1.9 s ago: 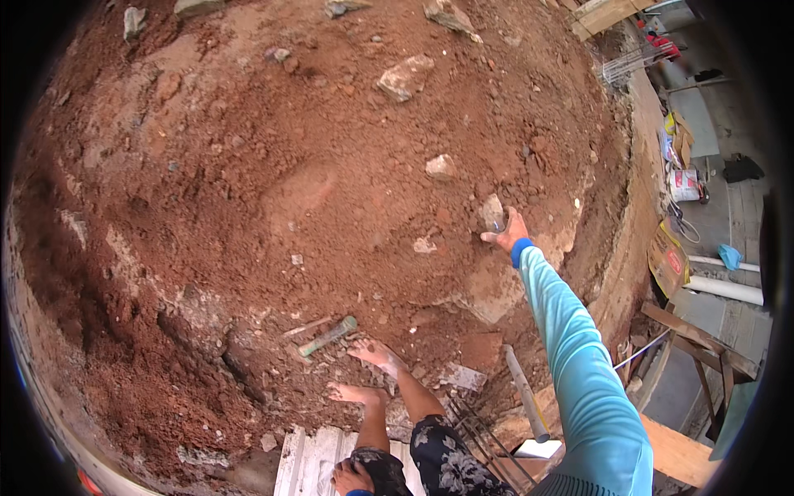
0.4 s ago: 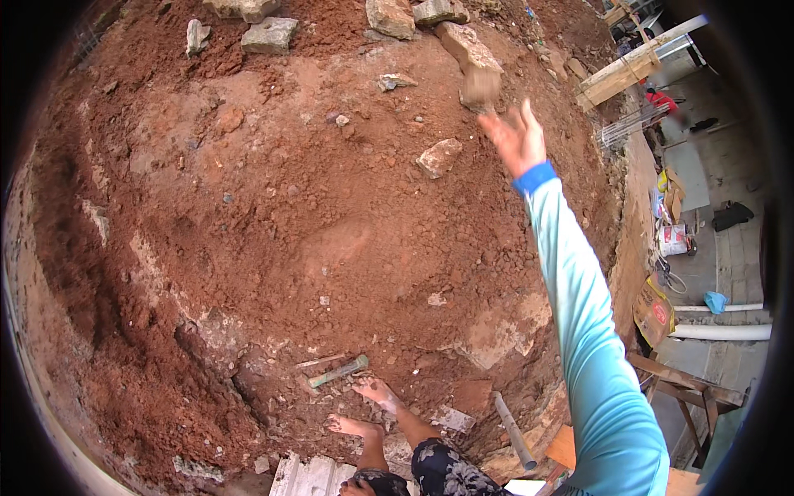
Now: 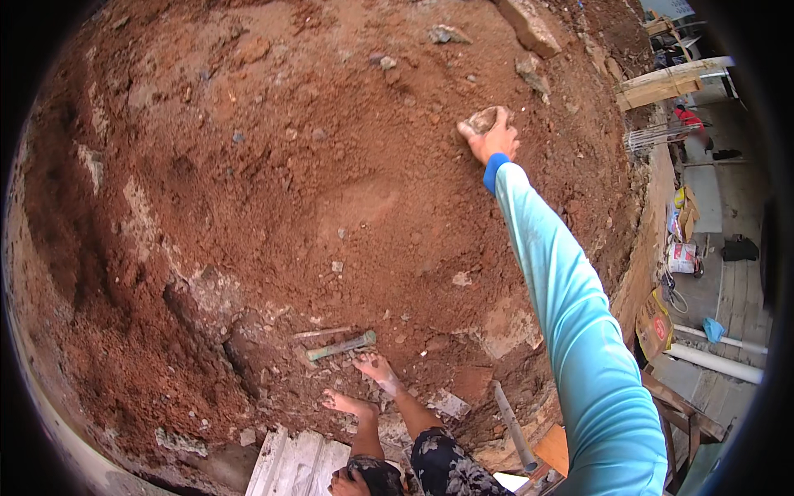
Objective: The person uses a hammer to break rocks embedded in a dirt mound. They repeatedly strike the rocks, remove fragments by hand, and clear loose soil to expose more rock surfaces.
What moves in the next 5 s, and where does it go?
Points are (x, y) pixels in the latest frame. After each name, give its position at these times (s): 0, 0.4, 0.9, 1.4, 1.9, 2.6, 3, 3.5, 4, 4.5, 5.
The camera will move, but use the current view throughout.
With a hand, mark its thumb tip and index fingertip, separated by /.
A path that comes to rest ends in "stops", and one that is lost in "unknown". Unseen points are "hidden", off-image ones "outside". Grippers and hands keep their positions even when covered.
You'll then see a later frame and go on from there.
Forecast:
green-handled sledge hammer: (336, 348) (336, 348) (336, 348) (322, 354) (313, 381) (249, 372) (253, 367) (301, 372) (315, 396) (310, 398) (315, 388)
flat grey rock chunk: hidden hidden hidden hidden hidden hidden hidden (232, 369) (232, 369) (248, 369) (315, 251)
left hand: (362, 473)/(355, 473) (363, 472)/(354, 472) (379, 472)/(369, 470) (398, 478)/(385, 474) (404, 478)/(389, 474) (400, 482)/(387, 478) (406, 483)/(392, 479) (401, 476)/(386, 473) (338, 411)/(347, 401) (333, 410)/(344, 406) (343, 400)/(349, 397)
right hand: (445, 127)/(483, 103) (450, 135)/(475, 122) (442, 141)/(443, 139) (356, 346)/(342, 333) (325, 392)/(331, 393) (270, 395)/(271, 379) (268, 389)/(270, 377) (316, 388)/(318, 381) (273, 371)/(253, 357) (255, 364)/(241, 359) (336, 226)/(333, 217)

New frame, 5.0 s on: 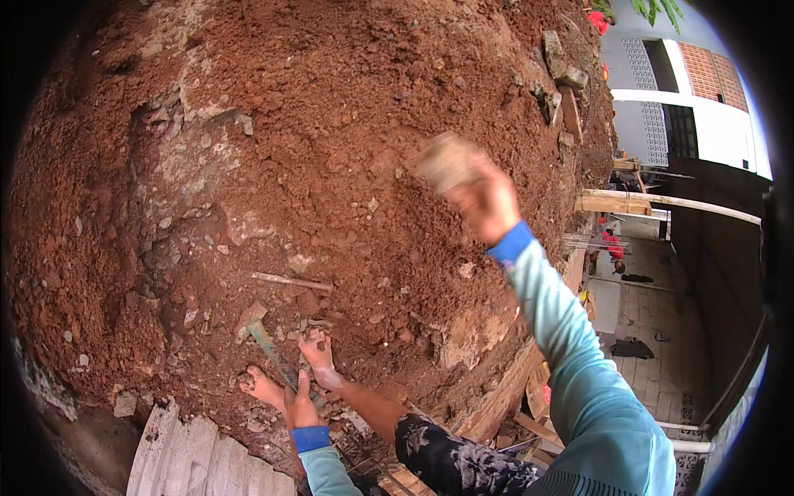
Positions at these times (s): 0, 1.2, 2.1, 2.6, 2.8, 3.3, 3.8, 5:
green-handled sledge hammer: (269, 347) hidden (269, 57) hidden (554, 1) (674, 54) (222, 208) hidden
left hand: (301, 373)/(302, 373) (277, 346)/(274, 344) (132, 348)/(119, 349) (72, 339)/(68, 331) (59, 332)/(56, 324) (37, 326)/(31, 313) unknown

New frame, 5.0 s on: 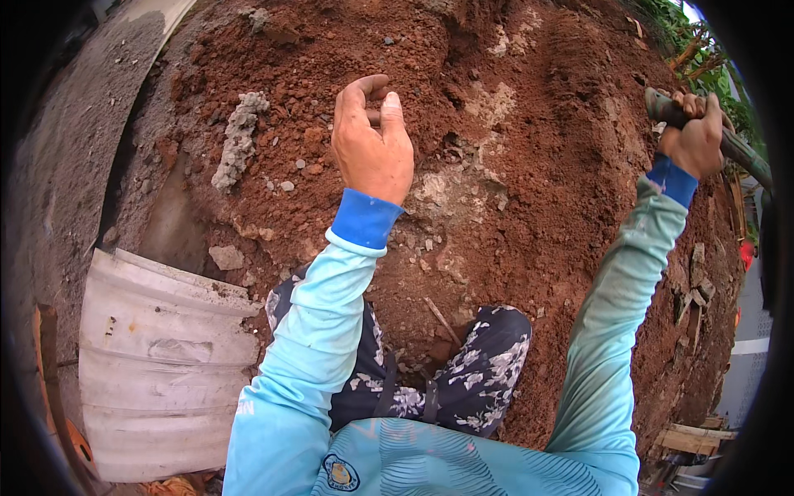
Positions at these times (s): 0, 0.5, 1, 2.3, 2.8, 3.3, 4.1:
green-handled sledge hammer: (726, 140) (568, 202) (453, 217) (733, 175) (463, 247) (600, 197) (566, 220)
left hand: (388, 95)/(376, 84) (374, 90)/(361, 77) (374, 94)/(363, 82) (378, 96)/(365, 85) (372, 99)/(359, 89) (401, 92)/(388, 81) (400, 94)/(389, 82)
right hand: (698, 96)/(696, 108) (539, 229)/(543, 233) (461, 222)/(455, 227) (700, 126)/(699, 144) (454, 282)/(459, 284) (557, 196)/(559, 201) (539, 205)/(540, 207)

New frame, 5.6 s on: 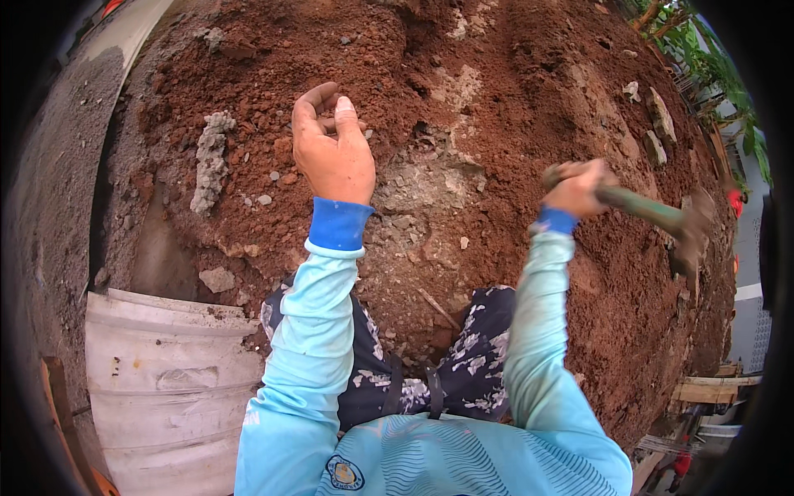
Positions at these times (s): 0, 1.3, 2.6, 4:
green-handled sledge hammer: (639, 206) (708, 192) (413, 247) (392, 243)
left hand: (348, 95)/(336, 85) (341, 93)/(330, 85) (347, 118)/(341, 111) (392, 234)/(380, 246)
right hand: (546, 184)/(537, 190) (665, 169)/(663, 191) (393, 274)/(395, 281) (389, 260)/(391, 265)

